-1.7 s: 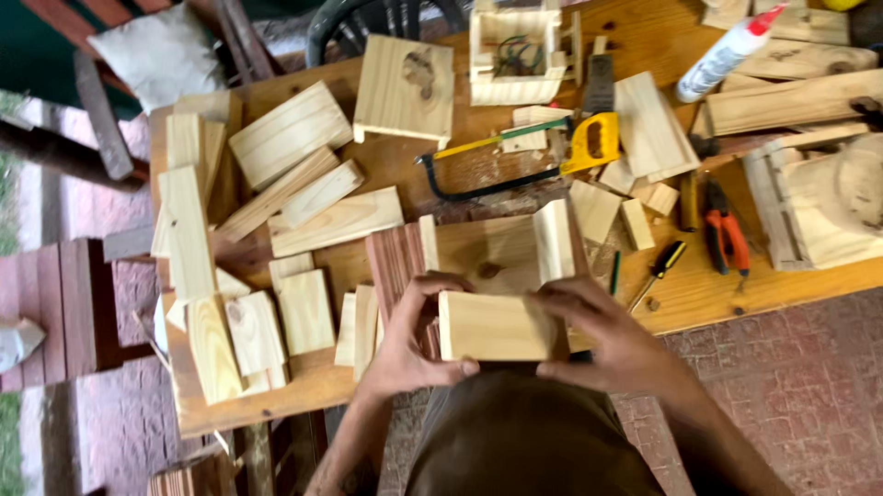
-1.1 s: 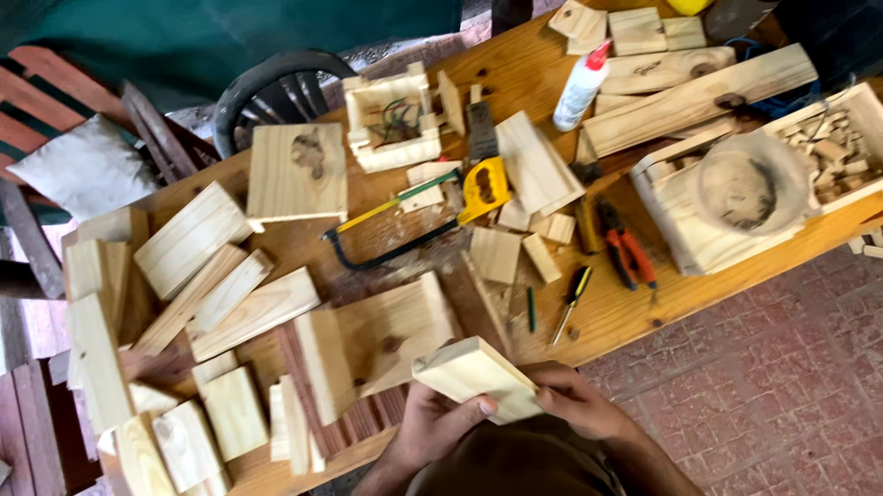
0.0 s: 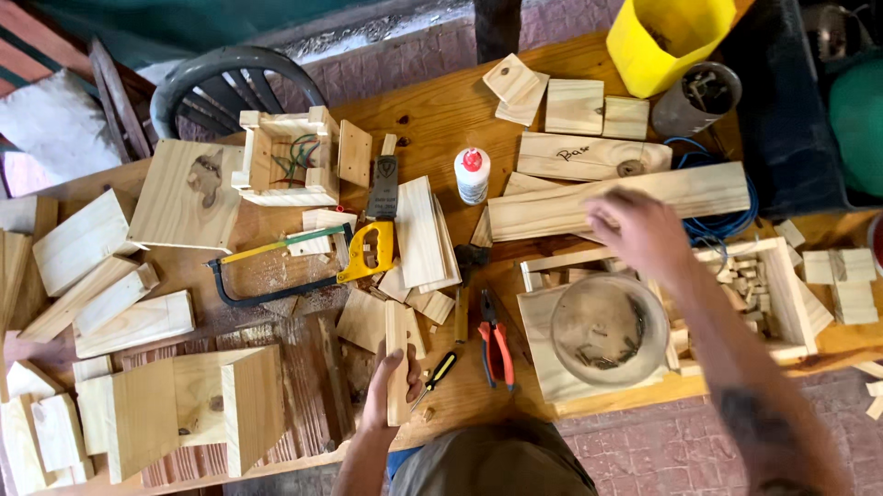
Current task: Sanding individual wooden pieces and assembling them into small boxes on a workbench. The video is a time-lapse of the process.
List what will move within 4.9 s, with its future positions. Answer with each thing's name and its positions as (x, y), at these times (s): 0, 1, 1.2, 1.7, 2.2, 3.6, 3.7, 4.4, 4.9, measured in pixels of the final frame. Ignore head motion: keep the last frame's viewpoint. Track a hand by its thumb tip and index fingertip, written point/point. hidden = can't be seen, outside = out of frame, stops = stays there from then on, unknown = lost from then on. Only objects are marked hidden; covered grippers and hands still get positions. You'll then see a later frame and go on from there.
pale rectangular wooden plank: (397, 361) (384, 296) (385, 307) stops
clear plastic tub of nails: (608, 329) (610, 333) (676, 292) (757, 315) (713, 321) (606, 339) (611, 334) (478, 420) hidden
square wooden box lid: (577, 347) (577, 347) (577, 347) (539, 341) (466, 355) (575, 333) (575, 333) (575, 333) hidden
left hand: (401, 353)/(403, 343) (409, 303)/(366, 288) (427, 306)/(412, 290) (493, 342)/(495, 337) (425, 336)/(420, 335) (511, 335)/(503, 352) (486, 347)/(485, 360) (309, 480)/(312, 479) (81, 445)/(111, 423)
right hand: (589, 225)/(585, 216) (616, 288)/(607, 283) (710, 257)/(695, 241) (808, 267)/(820, 272) (758, 279)/(767, 275) (629, 300)/(634, 282) (633, 288)/(630, 263) (345, 398)/(347, 395) (225, 414)/(272, 363)

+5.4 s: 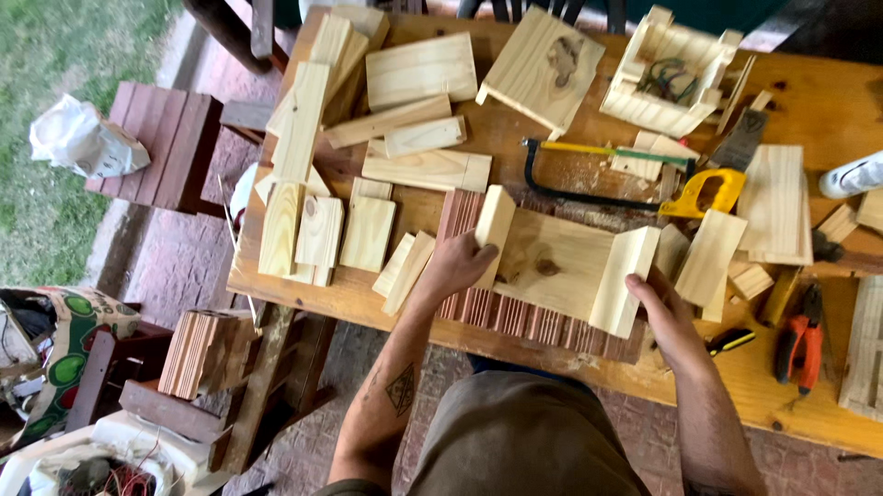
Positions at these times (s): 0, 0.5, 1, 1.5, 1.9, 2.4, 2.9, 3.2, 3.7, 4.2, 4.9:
thick wooden side panel: (493, 234) (481, 287) (500, 226) (518, 220) (522, 232) (503, 242) stops
thick wooden side panel: (624, 281) (708, 273) (637, 267) (626, 271) (628, 277) (629, 264) stops
left hand: (506, 254)/(490, 252) (427, 242)/(493, 229) (511, 249)/(483, 160) (516, 265)/(527, 167) (496, 265)/(520, 191) (484, 270)/(503, 203) (488, 268)/(499, 197) (492, 268)/(505, 197) (497, 279)/(507, 200) stops
right hand: (628, 267)/(643, 256) (761, 249)/(707, 230) (670, 254)/(643, 242) (597, 281)/(628, 259) (594, 292)/(626, 257) (601, 286)/(642, 212) (608, 299)/(651, 219) (603, 295)/(624, 235) (592, 297)/(631, 232) (601, 303)/(626, 234) (582, 286)/(631, 234)

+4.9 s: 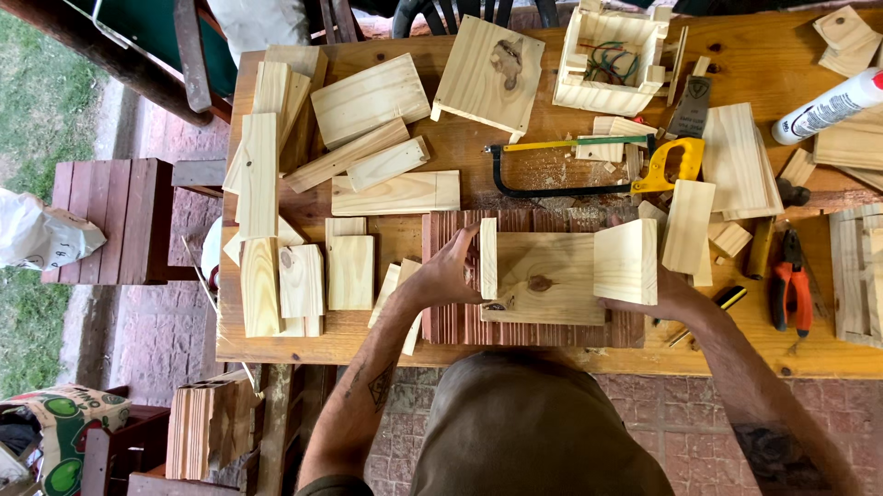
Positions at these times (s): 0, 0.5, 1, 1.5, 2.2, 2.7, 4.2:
right hand: (579, 293)/(613, 227) (583, 295)/(608, 235) (580, 296)/(619, 228) (588, 300)/(611, 232) (586, 300)/(611, 230) (590, 294)/(608, 230) (600, 294)/(611, 235)

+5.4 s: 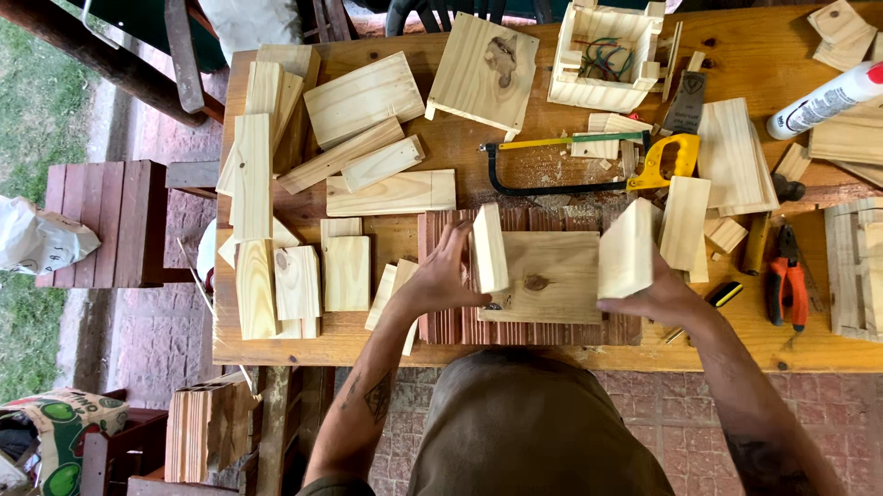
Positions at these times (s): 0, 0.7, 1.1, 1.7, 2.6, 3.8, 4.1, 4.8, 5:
thick wooden side panel: (490, 248) (481, 283) (480, 284) (484, 279) (491, 274) (488, 280) stops
thick wooden side panel: (628, 249) (612, 278) stops
left hand: (482, 305)/(471, 227) (490, 319)/(467, 269) (493, 288)/(469, 242) (495, 288)/(471, 242) (479, 279)/(480, 254) (467, 279)/(474, 252) (454, 303)/(469, 270) (475, 326)/(474, 279) (478, 328)/(474, 281)
right hand: (597, 312)/(622, 243) (615, 308)/(607, 276) (615, 311)/(602, 282) (618, 313)/(608, 297) (475, 264)/(494, 247) (479, 279)/(490, 242) (613, 291)/(598, 246) (617, 283)/(613, 263) (614, 279)/(611, 261)

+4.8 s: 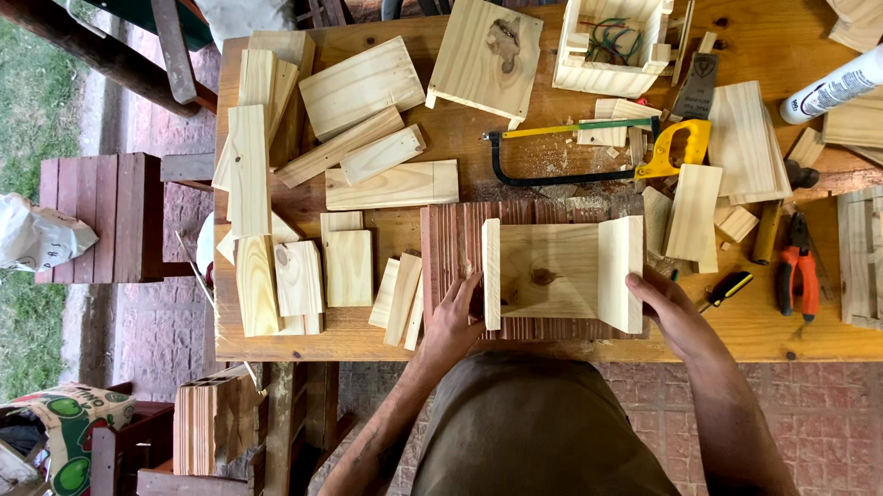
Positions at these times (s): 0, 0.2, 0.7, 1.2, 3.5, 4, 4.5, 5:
thick wooden side panel: (491, 274) (491, 273) (478, 258) (461, 250) stops
thick wooden side panel: (621, 273) (619, 272) (604, 253) (589, 243) stops
wooden base board with a dark knot: (549, 271) (548, 270) (536, 256) (519, 246) stops
short yellowish wooden plank: (350, 267) (350, 267) (350, 267) (350, 267) (361, 233) (362, 242) stops
narrow wooden strip: (402, 299) (402, 299) (402, 299) (402, 299) (402, 299) (399, 283) (372, 281) (402, 255)
left hand: (482, 320)/(481, 273) (485, 322)/(481, 275) (474, 307)/(468, 264) (464, 301)/(457, 254) (388, 239)/(357, 203) (418, 323)/(386, 276) (396, 287)/(369, 266) (378, 256)/(369, 242)
right hand: (629, 276)/(624, 254) (627, 273)/(622, 252) (621, 258)/(618, 246) (603, 246)/(599, 233) (680, 274)/(657, 255) (649, 259)/(623, 265) (645, 261)/(619, 264) (646, 263)/(617, 270)

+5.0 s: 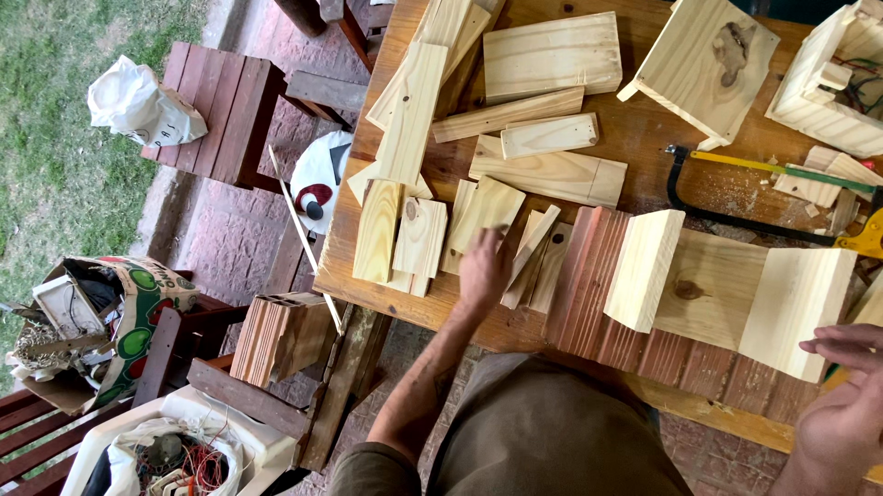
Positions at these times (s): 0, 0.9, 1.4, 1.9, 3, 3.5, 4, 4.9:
yellow-grained wooden plank: (377, 231) (343, 250) (407, 243) (411, 245) (584, 415) (746, 337) (733, 327) (734, 332)
left hand: (509, 240)/(502, 223) (328, 246)/(338, 254) (396, 237)/(392, 237) (406, 241)/(389, 230) (609, 374)/(610, 348) (653, 304)/(657, 279) (644, 301)/(651, 271) (639, 309)/(649, 271)
right hand: (882, 359)/(819, 350) (829, 355)/(812, 315) unknown

